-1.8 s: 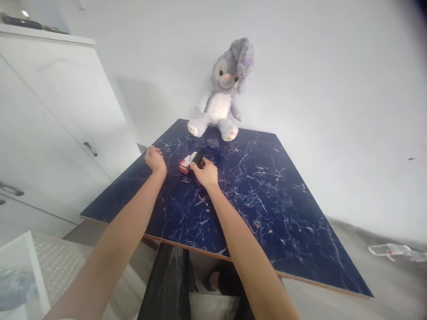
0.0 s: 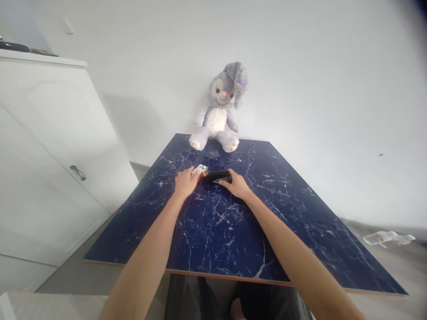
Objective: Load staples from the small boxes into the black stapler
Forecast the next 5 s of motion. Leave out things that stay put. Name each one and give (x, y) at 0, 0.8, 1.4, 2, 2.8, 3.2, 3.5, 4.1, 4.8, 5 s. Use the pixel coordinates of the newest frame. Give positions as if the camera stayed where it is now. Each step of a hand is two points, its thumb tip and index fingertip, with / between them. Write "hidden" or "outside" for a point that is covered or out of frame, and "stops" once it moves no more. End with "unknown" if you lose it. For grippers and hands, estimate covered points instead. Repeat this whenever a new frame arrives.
black stapler with orange button: (216, 178) (216, 178) (216, 178) (218, 177) (221, 179) (225, 179) (227, 179) (233, 179) (260, 184) (260, 184)
red and white staple box: (198, 175) (198, 175) (198, 175) (198, 175) (198, 175) (200, 170) (200, 167) (208, 166) (222, 172) (221, 171)
left hand: (197, 171)/(195, 168) (205, 174)/(199, 171) (206, 174)/(199, 171) (207, 174)/(200, 171) (206, 174)/(199, 171) (202, 168)/(200, 165) (201, 165)/(197, 160) (205, 173)/(208, 161) (216, 174)/(218, 166) (214, 174)/(216, 166)
right hand: (220, 182)/(224, 177) (238, 180)/(236, 169) (243, 182)/(238, 175) (239, 185)/(232, 177) (241, 184)/(234, 176) (241, 185)/(232, 180) (240, 186)/(232, 180) (244, 182)/(237, 178) (233, 179)/(230, 175) (238, 174)/(235, 173)

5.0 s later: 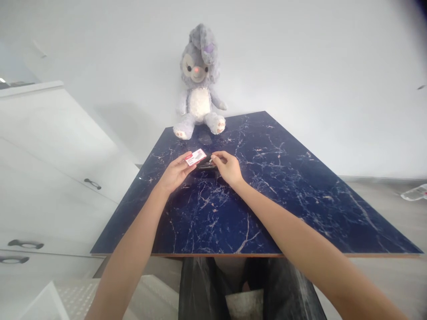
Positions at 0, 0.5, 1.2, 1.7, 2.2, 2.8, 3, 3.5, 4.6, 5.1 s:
black stapler with orange button: (206, 163) (206, 163) (206, 163) (206, 163) (206, 163) (206, 163) (206, 163) (198, 164) (194, 165) (189, 166)
red and white staple box: (195, 157) (200, 163) (198, 163) (199, 165) (197, 160) (197, 158) (194, 158) (178, 168) (162, 177) (162, 177)
left hand: (189, 162)/(191, 153) (195, 165)/(195, 160) (194, 166)/(193, 160) (195, 167)/(195, 161) (192, 165)/(192, 158) (189, 162)/(189, 154) (186, 159)/(187, 152) (167, 162)/(169, 160) (192, 170)/(188, 158) (177, 158)/(181, 156)
right hand: (213, 156)/(212, 156) (216, 153)/(215, 152) (214, 159)/(209, 157) (214, 161)/(209, 159) (211, 164)/(204, 155) (206, 165)/(205, 152) (205, 168)/(203, 153) (218, 164)/(220, 144) (208, 170)/(213, 147) (210, 174)/(203, 165)

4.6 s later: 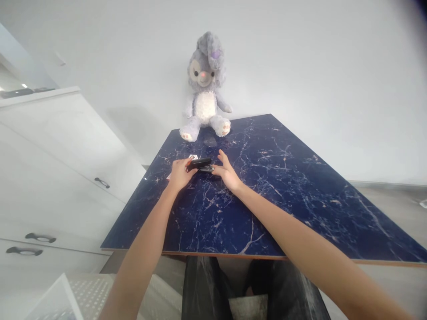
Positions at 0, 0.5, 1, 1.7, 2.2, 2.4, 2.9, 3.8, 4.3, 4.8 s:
red and white staple box: (169, 177) (169, 177) (169, 177) (169, 177) (169, 177) (169, 177) (174, 171) (170, 170) (205, 171) (234, 205)
red and white staple box: hidden hidden hidden hidden (198, 159) (203, 176) (193, 189) (217, 166) (216, 163) (214, 165)
left hand: (197, 171)/(194, 160) (183, 159)/(187, 157) (186, 163)/(183, 163) (189, 166)/(190, 164) (198, 163)/(200, 157) (200, 163)/(203, 161) (174, 171)/(172, 167) (174, 172)/(170, 168) (202, 168)/(200, 163) (192, 165)/(195, 161)
right hand: (213, 172)/(218, 149) (215, 175)/(208, 166) (213, 175)/(208, 169) (210, 180)/(203, 180) (213, 175)/(208, 164) (217, 171)/(216, 160) (201, 192)/(198, 187) (216, 170)/(221, 161) (226, 168)/(222, 157) (214, 171)/(214, 160)

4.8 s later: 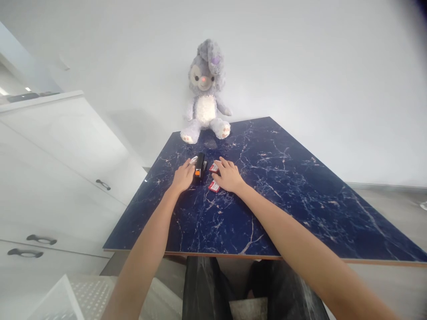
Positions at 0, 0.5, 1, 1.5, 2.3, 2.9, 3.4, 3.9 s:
black stapler with orange button: (199, 167) (205, 169) (228, 179) (228, 176) (230, 174) (228, 173) stops
red and white staple box: (214, 167) (217, 171) (242, 192) stops
small white printed box: (193, 160) (204, 162) (227, 166) stops
left hand: (193, 167)/(196, 163) (206, 182)/(209, 173) (219, 188)/(218, 178) (210, 175)/(212, 175) (210, 171)/(210, 175) (209, 171)/(209, 173) (209, 172)/(209, 175) (204, 185)/(208, 167)
right hand: (214, 173)/(214, 162) (219, 171)/(219, 166) (245, 179)/(238, 175) (236, 180)/(240, 176) (229, 179)/(235, 175) (229, 179)/(231, 173) (248, 171)/(247, 168) (248, 169)/(245, 171)

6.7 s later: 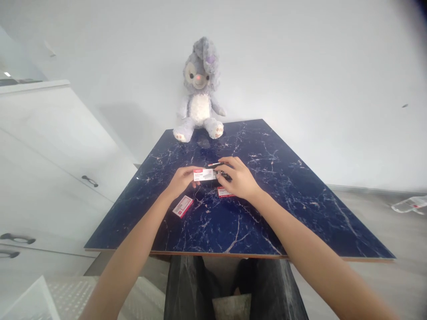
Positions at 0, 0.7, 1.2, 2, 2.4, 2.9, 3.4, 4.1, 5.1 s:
red and white staple box: (204, 174) (205, 174) (204, 176) (207, 172) (200, 165) (200, 163) (207, 170) (207, 171) (208, 187)
left hand: (200, 173)/(205, 170) (199, 170)/(205, 172) (200, 169)/(205, 173) (201, 174)/(208, 169) (194, 168)/(200, 160) (192, 167)/(198, 158) (199, 176)/(206, 163) (204, 181)/(208, 163) (204, 182)/(202, 165)
right hand: (220, 175)/(214, 171) (219, 173)/(216, 177) (217, 176)/(215, 179) (229, 158)/(229, 158) (231, 172)/(227, 172) (231, 172)/(227, 172) (219, 172)/(215, 167) (221, 166)/(217, 165) (217, 178)/(222, 155)

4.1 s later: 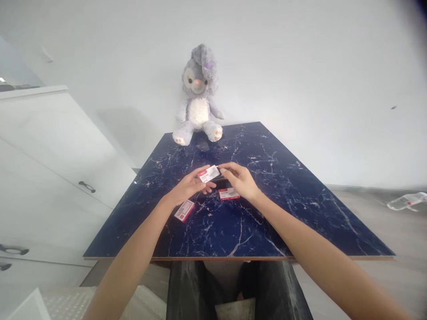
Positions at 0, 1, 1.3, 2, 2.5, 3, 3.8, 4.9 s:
black stapler with orange button: (219, 179) (211, 174) (222, 176) (222, 175) (222, 175) (222, 175) (222, 175) (221, 181)
red and white staple box: (209, 174) (210, 190) (210, 190) (219, 202) (211, 206) (204, 192) (217, 184) (213, 188)
red and white staple box: (228, 194) (228, 194) (228, 194) (228, 194) (247, 201) (236, 176) (231, 163) hidden
left hand: (207, 184)/(210, 166) (206, 185)/(203, 169) (215, 199)/(219, 187) (218, 203)/(214, 199) (209, 218)/(222, 197) (205, 198)/(211, 186) (217, 193)/(215, 169) (216, 200)/(216, 185)
right hand: (223, 169)/(218, 168) (219, 181)/(223, 158) (224, 169)/(225, 160) (233, 204)/(226, 199) (249, 206)/(242, 197) (235, 176)/(233, 174) (231, 170)/(232, 160) (223, 178)/(225, 182)

